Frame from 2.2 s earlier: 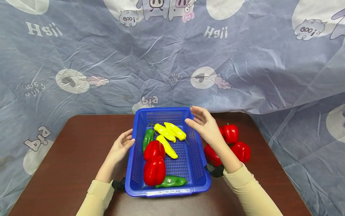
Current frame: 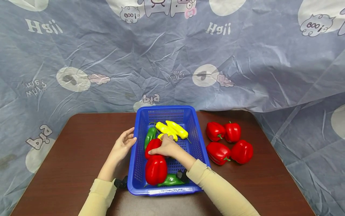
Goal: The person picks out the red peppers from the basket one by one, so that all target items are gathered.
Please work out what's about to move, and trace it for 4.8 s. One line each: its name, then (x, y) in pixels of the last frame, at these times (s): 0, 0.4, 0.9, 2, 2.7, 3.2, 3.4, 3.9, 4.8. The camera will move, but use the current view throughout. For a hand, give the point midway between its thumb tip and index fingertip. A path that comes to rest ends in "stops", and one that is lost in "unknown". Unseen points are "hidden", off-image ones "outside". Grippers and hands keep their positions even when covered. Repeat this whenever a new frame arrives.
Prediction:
red bell pepper: (154, 148) (155, 143) (158, 132) (201, 124) (227, 143) (234, 153) (235, 159) (234, 167) (234, 170)
right hand: (159, 145) (160, 139) (164, 128) (211, 121) (237, 141) (243, 153) (244, 158) (243, 166) (241, 170)

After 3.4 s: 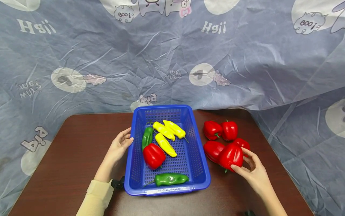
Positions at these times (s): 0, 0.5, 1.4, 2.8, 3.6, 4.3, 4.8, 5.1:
red bell pepper: (231, 157) (230, 165) (230, 168) stops
right hand: (240, 156) (239, 164) (237, 168) (246, 157) (217, 133) (178, 122) (162, 130) (157, 136)

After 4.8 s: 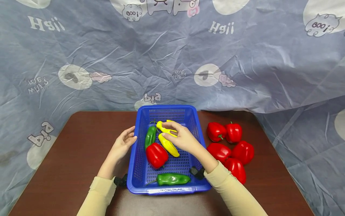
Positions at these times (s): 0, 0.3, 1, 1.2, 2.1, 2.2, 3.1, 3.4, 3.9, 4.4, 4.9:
red bell pepper: (157, 155) (157, 155) (156, 156) (156, 156) (157, 156) (157, 154) (164, 137) (174, 138) (205, 141) (241, 146) (264, 157)
right hand: (166, 130) (161, 136) (155, 145) (155, 148) (159, 153) (160, 150) (171, 132) (182, 134) (216, 138) (253, 144) (276, 157)

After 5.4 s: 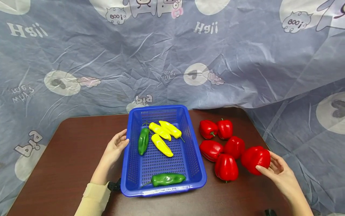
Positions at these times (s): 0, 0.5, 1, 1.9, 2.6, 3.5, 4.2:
red bell pepper: (256, 160) (252, 164) (249, 166) (248, 165) stops
right hand: (266, 159) (260, 163) (254, 164) (258, 161) (261, 148) (219, 121) (192, 118)

